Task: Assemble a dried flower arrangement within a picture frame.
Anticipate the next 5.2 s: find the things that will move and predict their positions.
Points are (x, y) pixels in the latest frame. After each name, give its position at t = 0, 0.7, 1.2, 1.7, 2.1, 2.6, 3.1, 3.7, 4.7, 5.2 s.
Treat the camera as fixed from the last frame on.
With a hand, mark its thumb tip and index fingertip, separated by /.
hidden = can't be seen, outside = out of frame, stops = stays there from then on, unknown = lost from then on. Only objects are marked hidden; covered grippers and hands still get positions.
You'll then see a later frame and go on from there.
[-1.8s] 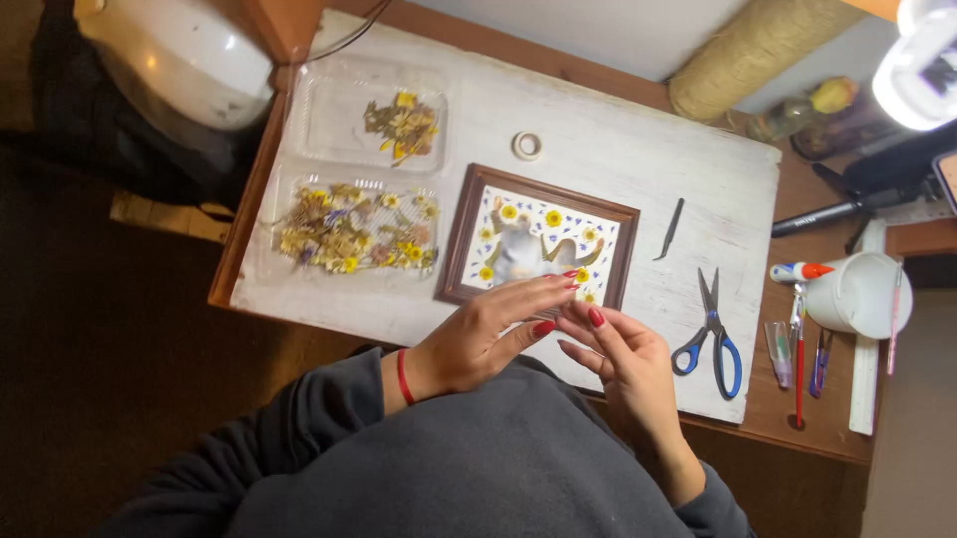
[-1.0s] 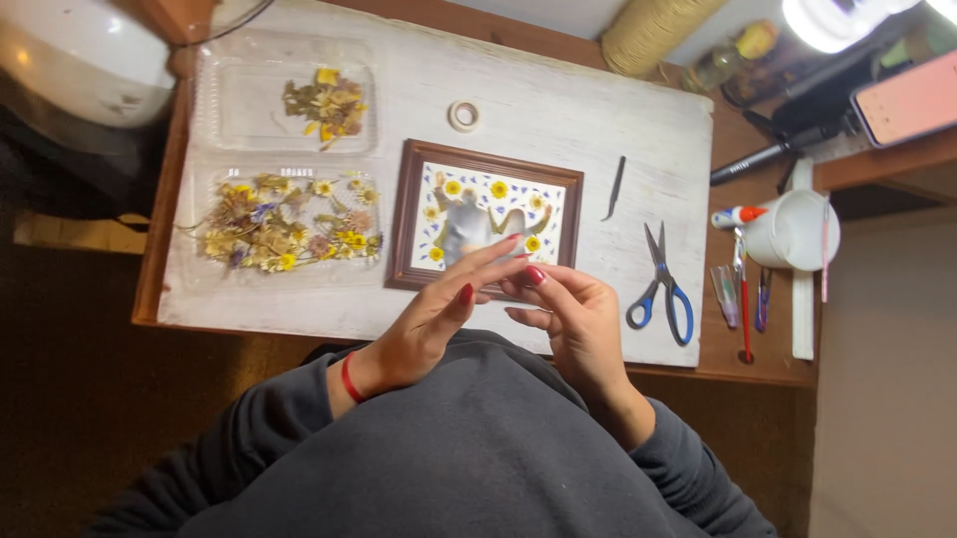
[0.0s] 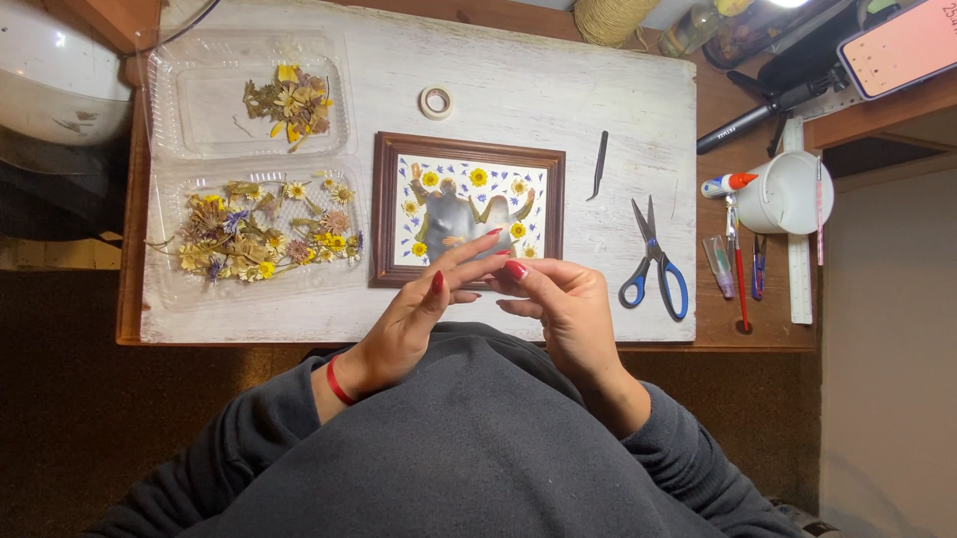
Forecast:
curved metal tweezers: (600, 164) (600, 164) (600, 164) (600, 164) (600, 164) (600, 164) (593, 150) (612, 159) (554, 197) (554, 200)
left hand: (436, 280)/(493, 244) (371, 228)/(499, 282) (373, 228)/(495, 287) (377, 233)/(497, 285) (389, 234)/(493, 274) (400, 236)/(488, 265) (441, 278)/(472, 248) (496, 321)/(503, 256) (518, 310)/(526, 247) (517, 310)/(526, 248)
right hand: (521, 268)/(504, 263) (508, 296)/(533, 271) (502, 302)/(517, 283) (504, 295)/(533, 269) (578, 250)/(607, 243) (595, 234)/(599, 230) (582, 151)/(609, 160) (613, 161)/(615, 160) (547, 206)/(549, 200) (549, 208)/(549, 203)

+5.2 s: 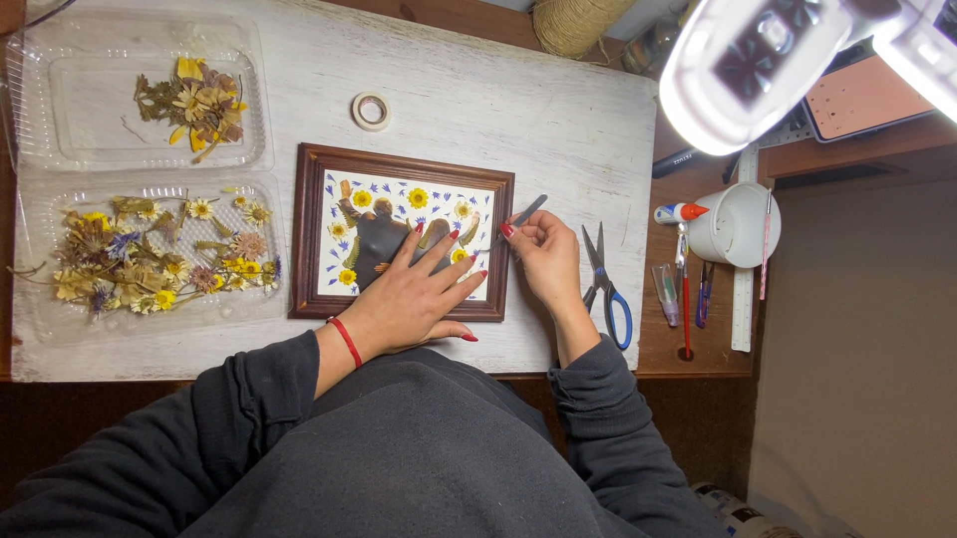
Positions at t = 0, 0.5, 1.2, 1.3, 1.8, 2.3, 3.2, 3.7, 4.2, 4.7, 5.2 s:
curved metal tweezers: (513, 224) (545, 139) (540, 154) (541, 157) (525, 222) (512, 242) stops
left hand: (469, 339)/(482, 273) (468, 340)/(476, 272) (442, 292)/(456, 251) (441, 291)/(456, 252) (357, 226)/(439, 225) (362, 231)/(452, 234) (368, 235)/(452, 238) (376, 239)/(452, 239) (376, 237)/(452, 236) (376, 239)/(454, 240) (390, 247)/(453, 243)
right hand: (508, 229)/(509, 223) (543, 147)/(538, 142) (532, 154)/(533, 148) (535, 157)/(532, 149) (520, 218)/(519, 206) (501, 236)/(497, 225) (499, 239)/(495, 229) (500, 239)/(496, 231) stops

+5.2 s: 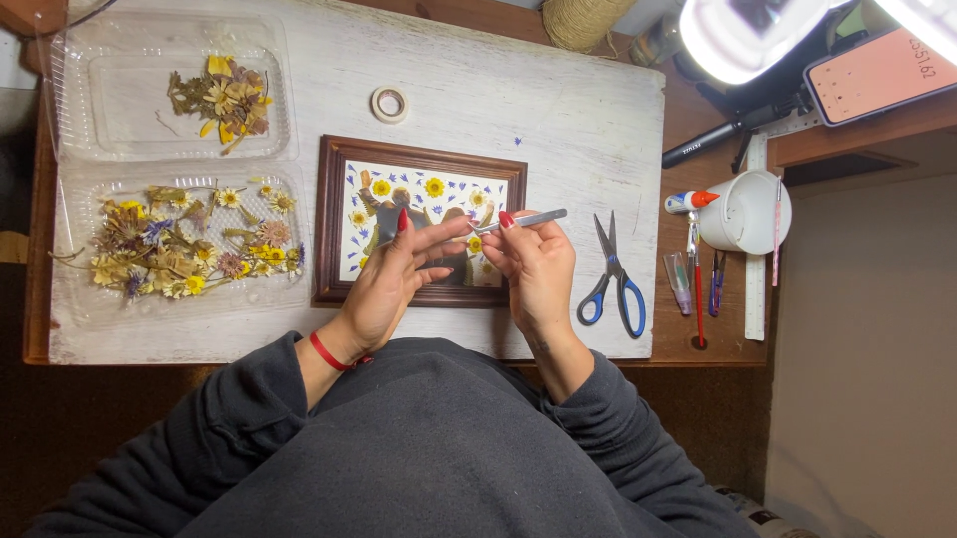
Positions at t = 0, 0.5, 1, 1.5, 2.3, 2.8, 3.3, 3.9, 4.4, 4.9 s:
left hand: (403, 224)/(463, 223) (412, 229)/(462, 221) (402, 221)/(465, 222) (408, 227)/(466, 227) (406, 224)/(461, 218) (462, 276)/(468, 265) (477, 280)/(483, 250) (483, 282)/(485, 246) stops
right hand: (513, 222)/(510, 216) (511, 223)/(516, 218) (511, 224)/(511, 219) (510, 223)/(514, 219) (510, 227)/(518, 223) (518, 232)/(533, 223) stops

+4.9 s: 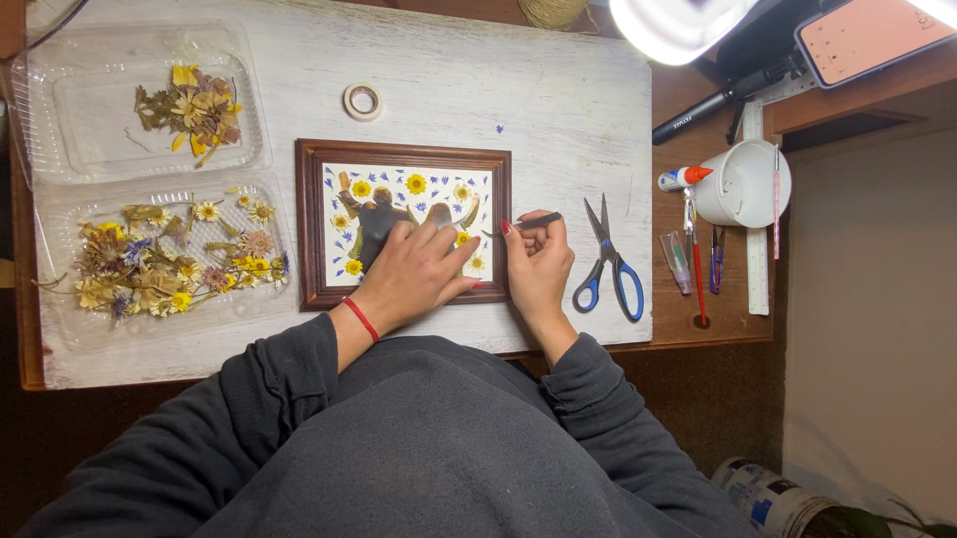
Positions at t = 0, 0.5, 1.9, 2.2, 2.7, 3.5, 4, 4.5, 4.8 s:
curved metal tweezers: (523, 226) (523, 225) (570, 135) (549, 117) (544, 132) (535, 158) (520, 206) stops
tiny blue petal: (499, 129) (499, 129) (499, 129) (499, 129) (500, 125) (505, 178) (482, 234) stops
left hand: (473, 282)/(473, 240) (472, 285)/(471, 241) (478, 230)/(465, 184) (494, 166)/(493, 125) (494, 179)/(490, 127) (444, 235)/(438, 191) (455, 290)/(452, 245) (464, 298)/(463, 250) (468, 296)/(469, 245)
right hand: (508, 225)/(520, 223) (507, 225)/(519, 223) (557, 139)/(564, 132) (540, 113)/(538, 118) (537, 125)/(542, 106) (530, 168)/(528, 164) (505, 216)/(516, 203) stops

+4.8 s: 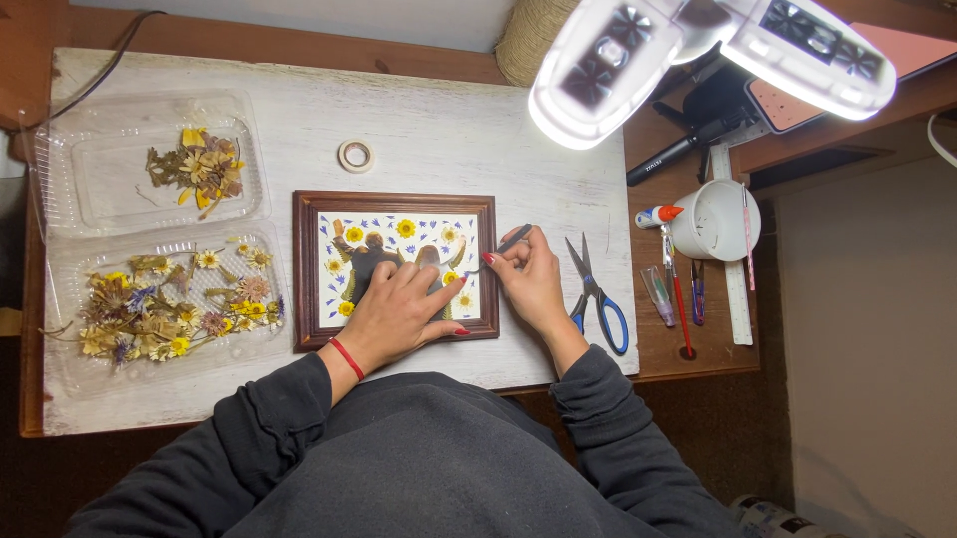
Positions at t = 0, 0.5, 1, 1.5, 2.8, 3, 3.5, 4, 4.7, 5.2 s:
curved metal tweezers: (504, 248) (504, 248) (504, 250) (506, 254) (548, 202) (545, 180) (531, 163) (536, 168) (530, 173) (530, 173)
blue and black scissors: (591, 288) (591, 288) (591, 288) (591, 288) (591, 288) (591, 288) hidden hidden (572, 295) (584, 300)
small white tape roll: (354, 155) (354, 155) (354, 155) (354, 155) (354, 155) (362, 157) (376, 173) (391, 190) (416, 385) (425, 379)
left hand: (461, 329)/(459, 281) (459, 327)/(458, 280) (463, 328)/(458, 279) (463, 328)/(456, 280) (386, 214)/(385, 186) (364, 180)/(366, 153) (374, 171)/(382, 149) (402, 205)/(400, 181) (412, 391)/(424, 365) (423, 392)/(432, 363)
right hand: (491, 257)/(505, 244) (489, 258)/(503, 247) (489, 258)/(502, 250) (492, 261)/(502, 253) (537, 205)/(551, 187) (537, 187)/(538, 169) (535, 176)/(538, 171) (537, 184)/(549, 174) (583, 296)/(592, 284) (598, 319)/(620, 295)

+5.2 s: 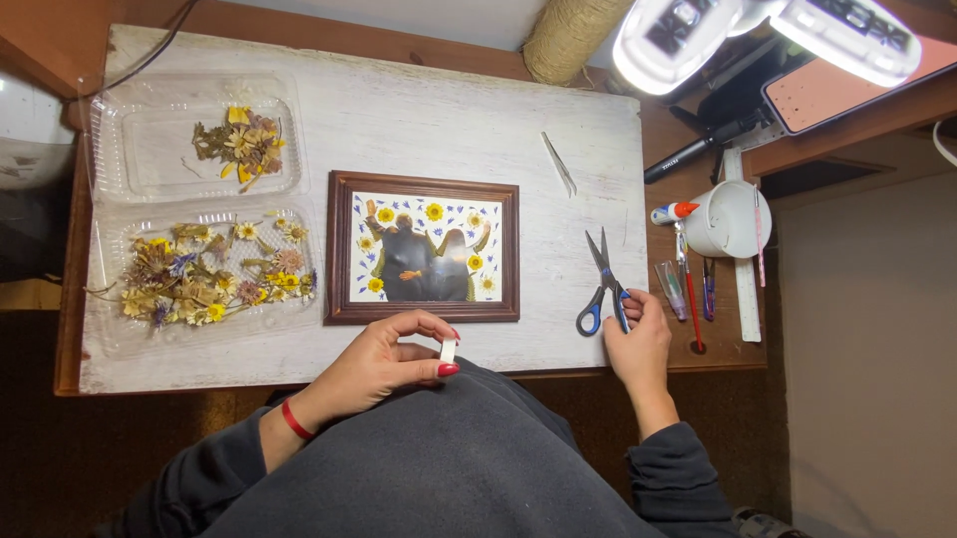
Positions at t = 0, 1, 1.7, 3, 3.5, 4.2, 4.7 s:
blue and black scissors: (609, 282) (532, 355) (529, 353) (521, 352) (516, 360) (598, 287) (611, 286)
small white tape roll: (447, 356) (444, 353) (445, 357) (447, 362) (445, 352) (405, 196) (392, 144)
left hand: (445, 368)/(454, 342) (445, 366)/(454, 339) (446, 369)/(456, 341) (448, 373)/(459, 346) (448, 366)/(457, 338) (424, 222)/(424, 156) (400, 159)/(408, 125)
right hand: (610, 315)/(632, 292) (572, 389)/(542, 346) (566, 385)/(540, 346) (557, 383)/(529, 344) (547, 387)/(515, 351) (591, 319)/(612, 286) (591, 323)/(629, 290)

